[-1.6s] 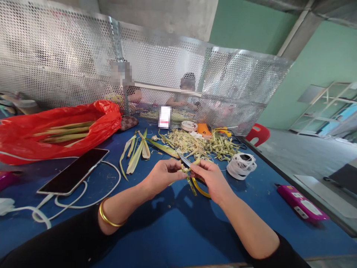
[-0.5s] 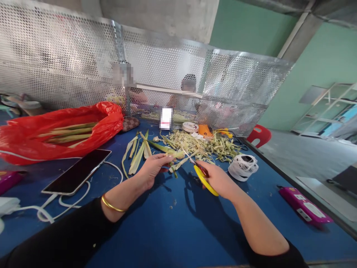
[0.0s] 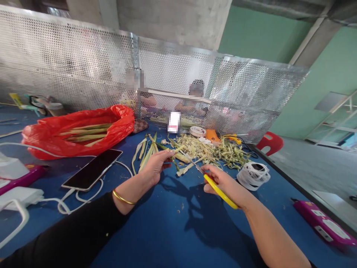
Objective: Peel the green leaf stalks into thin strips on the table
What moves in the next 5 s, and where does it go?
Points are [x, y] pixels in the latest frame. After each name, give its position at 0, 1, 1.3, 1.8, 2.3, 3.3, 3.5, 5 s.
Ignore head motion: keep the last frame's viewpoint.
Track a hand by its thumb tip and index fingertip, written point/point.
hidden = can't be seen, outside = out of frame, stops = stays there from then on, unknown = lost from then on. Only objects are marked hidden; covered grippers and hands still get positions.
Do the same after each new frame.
scissors with red and yellow handles: [205, 175] [205, 176] [205, 177] [208, 170] [201, 172] [209, 168] [206, 169] [210, 179]
small folded green leaf piece: [175, 156] [176, 160] [177, 161] [181, 161] [189, 173] [193, 164] [192, 167] [177, 157]
left hand: [176, 152]/[175, 154] [180, 158]/[181, 160] [180, 158]/[181, 159] [180, 156]/[181, 157] [191, 167]/[192, 167] [186, 163]/[189, 156] [193, 170]/[196, 161] [181, 159]/[180, 153]
right hand: [201, 186]/[199, 172] [199, 183]/[195, 176] [199, 183]/[196, 181] [202, 174]/[200, 168] [193, 178]/[196, 167] [204, 175]/[201, 168] [203, 179]/[202, 175] [207, 188]/[202, 173]

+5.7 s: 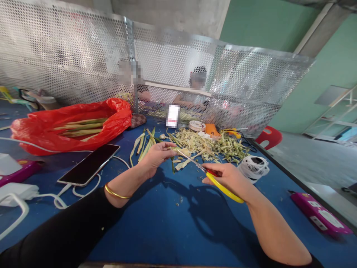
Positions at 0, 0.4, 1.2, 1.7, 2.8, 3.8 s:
scissors with red and yellow handles: [208, 173] [207, 173] [211, 166] [211, 161] [208, 173] [208, 173]
small folded green leaf piece: [175, 153] [175, 153] [180, 153] [187, 157] [173, 151] [172, 151]
left hand: [178, 153]/[176, 148] [178, 152]/[176, 148] [178, 153]/[177, 147] [186, 159]/[186, 153] [176, 148]/[177, 146] [174, 145]/[174, 144]
right hand: [204, 182]/[199, 169] [202, 181]/[199, 170] [203, 172]/[202, 159] [203, 165]/[204, 156] [203, 181]/[200, 167] [202, 181]/[200, 168]

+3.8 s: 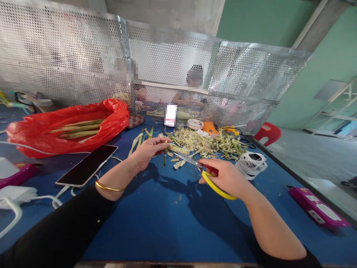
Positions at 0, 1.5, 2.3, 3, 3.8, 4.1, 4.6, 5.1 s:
scissors with red and yellow handles: [205, 170] [205, 171] [217, 173] [233, 179] stops
small folded green leaf piece: [170, 150] [169, 149] [182, 159] [189, 169] [196, 175] [195, 178] [192, 178] [192, 177]
left hand: [171, 144]/[172, 142] [169, 143]/[167, 143] [182, 157]/[179, 155] [190, 161]/[187, 163] [199, 170]/[198, 173] [198, 173]/[198, 175] [195, 171]/[193, 172] [195, 171]/[193, 172]
right hand: [200, 179]/[197, 166] [205, 176]/[201, 165] [218, 174]/[224, 175] [191, 173]/[189, 171] [196, 166]/[200, 170] [195, 168]/[198, 173] stops

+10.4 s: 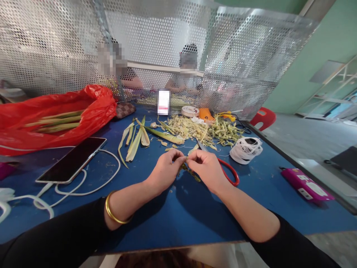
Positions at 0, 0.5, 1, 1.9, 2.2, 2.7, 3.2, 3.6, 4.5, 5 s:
small folded green leaf piece: [186, 167] [187, 166] [185, 165] [184, 165] [185, 165] [184, 166] [183, 163] [185, 156] [183, 157] [182, 157]
left hand: [186, 157]/[184, 163] [186, 157]/[185, 163] [188, 154]/[184, 161] [185, 154]/[182, 158] [188, 155]/[184, 159] [186, 155]/[183, 159] [186, 149]/[184, 154] [190, 156]/[185, 157] stops
right hand: [187, 162]/[189, 165] [189, 162]/[190, 166] [187, 161]/[188, 164] [184, 160]/[187, 165] [184, 159]/[186, 156] [185, 162]/[186, 167] [186, 159]/[187, 163] [189, 155]/[190, 159] stops

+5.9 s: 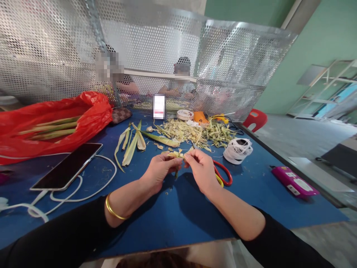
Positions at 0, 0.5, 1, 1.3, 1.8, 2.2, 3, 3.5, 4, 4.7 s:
small folded green leaf piece: [178, 157] [177, 156] [177, 153] [172, 152] [172, 156] [176, 161] [174, 158] hidden hidden hidden
left hand: [185, 160]/[182, 160] [182, 159]/[181, 157] [179, 155]/[178, 156] [175, 153]/[173, 155] [175, 152]/[172, 156] [176, 153]/[174, 157] [171, 150]/[172, 155] [171, 152]/[170, 154] [172, 154]/[172, 157] [173, 158]/[173, 158]
right hand: [186, 155]/[186, 161] [186, 151]/[184, 158] [188, 150]/[187, 153] [174, 163]/[175, 170] [174, 168]/[176, 174] [175, 161]/[175, 169] [171, 168]/[173, 174] [192, 127]/[191, 136] [156, 196]/[149, 196] [208, 124]/[212, 121]

